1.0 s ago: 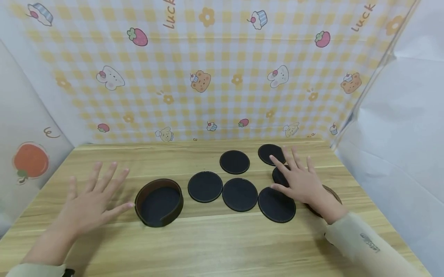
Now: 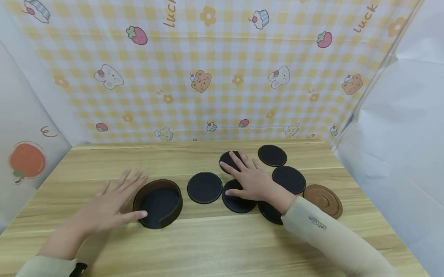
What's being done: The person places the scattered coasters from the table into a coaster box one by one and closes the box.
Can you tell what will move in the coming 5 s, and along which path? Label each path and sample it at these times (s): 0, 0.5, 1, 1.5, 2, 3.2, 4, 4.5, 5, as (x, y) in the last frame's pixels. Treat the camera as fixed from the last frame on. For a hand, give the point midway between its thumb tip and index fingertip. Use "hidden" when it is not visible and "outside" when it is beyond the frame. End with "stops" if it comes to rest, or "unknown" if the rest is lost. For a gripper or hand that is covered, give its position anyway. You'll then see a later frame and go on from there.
black round coaster: (205, 188) (205, 188) (205, 188) (205, 188) (204, 189) (201, 188) (189, 190) (167, 197) (157, 201)
left hand: (143, 194) (145, 199) (144, 200) stops
right hand: (220, 178) (203, 184) (193, 188) (192, 191) (193, 193) (192, 193) (180, 196) (159, 203) (148, 207)

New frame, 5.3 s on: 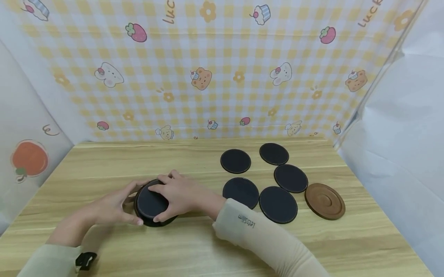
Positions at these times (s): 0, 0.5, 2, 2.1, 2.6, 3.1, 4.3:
right hand: (146, 206) (144, 206) (174, 197) (179, 195) (207, 191) (227, 193) (232, 199)

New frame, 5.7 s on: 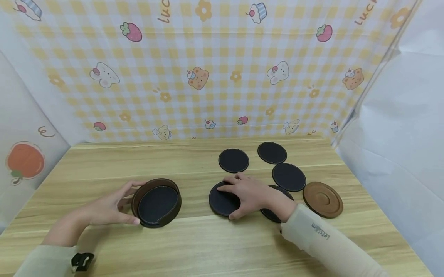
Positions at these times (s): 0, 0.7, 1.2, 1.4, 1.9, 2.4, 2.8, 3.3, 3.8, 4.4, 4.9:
black round coaster: (227, 199) (212, 201) (198, 200) (190, 201) (174, 201) (159, 201) (153, 202) (152, 200) (152, 200) (158, 206) (158, 206)
right hand: (220, 205) (205, 208) (189, 206) (182, 207) (166, 207) (151, 208) (145, 209) (143, 207) (144, 207) (156, 203) (180, 193)

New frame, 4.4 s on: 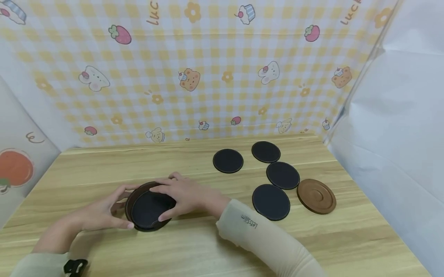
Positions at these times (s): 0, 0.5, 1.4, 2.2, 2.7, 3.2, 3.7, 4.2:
right hand: (150, 206) (174, 195) (231, 186) (256, 197) (263, 206) (265, 208) (262, 206) (257, 205)

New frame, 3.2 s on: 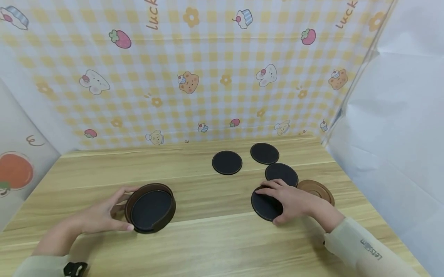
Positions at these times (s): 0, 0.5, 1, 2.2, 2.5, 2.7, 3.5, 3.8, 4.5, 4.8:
black round coaster: (270, 203) (268, 202) (264, 201) (243, 205) (236, 204) (231, 205) (207, 205) (199, 205) (182, 207) (174, 208)
right hand: (263, 208) (261, 206) (256, 206) (234, 210) (227, 209) (222, 209) (198, 209) (190, 210) (173, 212) (165, 214)

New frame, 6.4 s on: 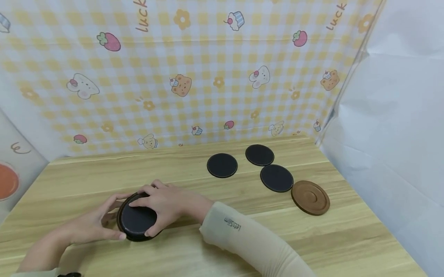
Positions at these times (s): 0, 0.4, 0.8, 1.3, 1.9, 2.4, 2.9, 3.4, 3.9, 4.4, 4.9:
right hand: (131, 222) (127, 222) (127, 220) (138, 217) (159, 205) (179, 193) (197, 180) (205, 171) (210, 169) (213, 168) (215, 169)

